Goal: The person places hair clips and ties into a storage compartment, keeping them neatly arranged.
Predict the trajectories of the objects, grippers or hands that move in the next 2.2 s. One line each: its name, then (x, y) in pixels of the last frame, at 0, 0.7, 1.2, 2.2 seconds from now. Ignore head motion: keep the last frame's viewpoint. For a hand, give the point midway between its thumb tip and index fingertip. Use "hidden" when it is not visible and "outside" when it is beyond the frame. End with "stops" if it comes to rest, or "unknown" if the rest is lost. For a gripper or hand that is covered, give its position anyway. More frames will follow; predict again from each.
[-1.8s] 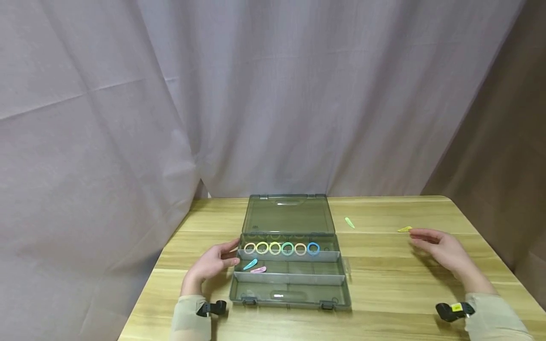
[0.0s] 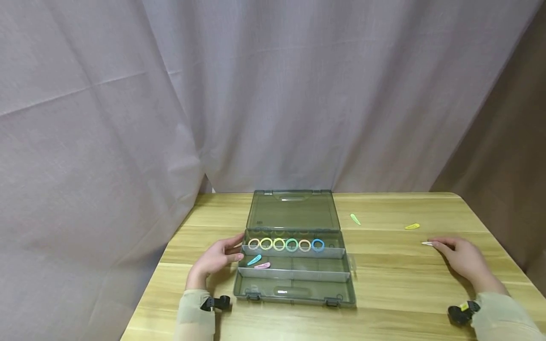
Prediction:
white hair clip: (429, 243) (426, 240) (379, 232) (283, 258)
right hand: (439, 240) (437, 236) (390, 230) (296, 252)

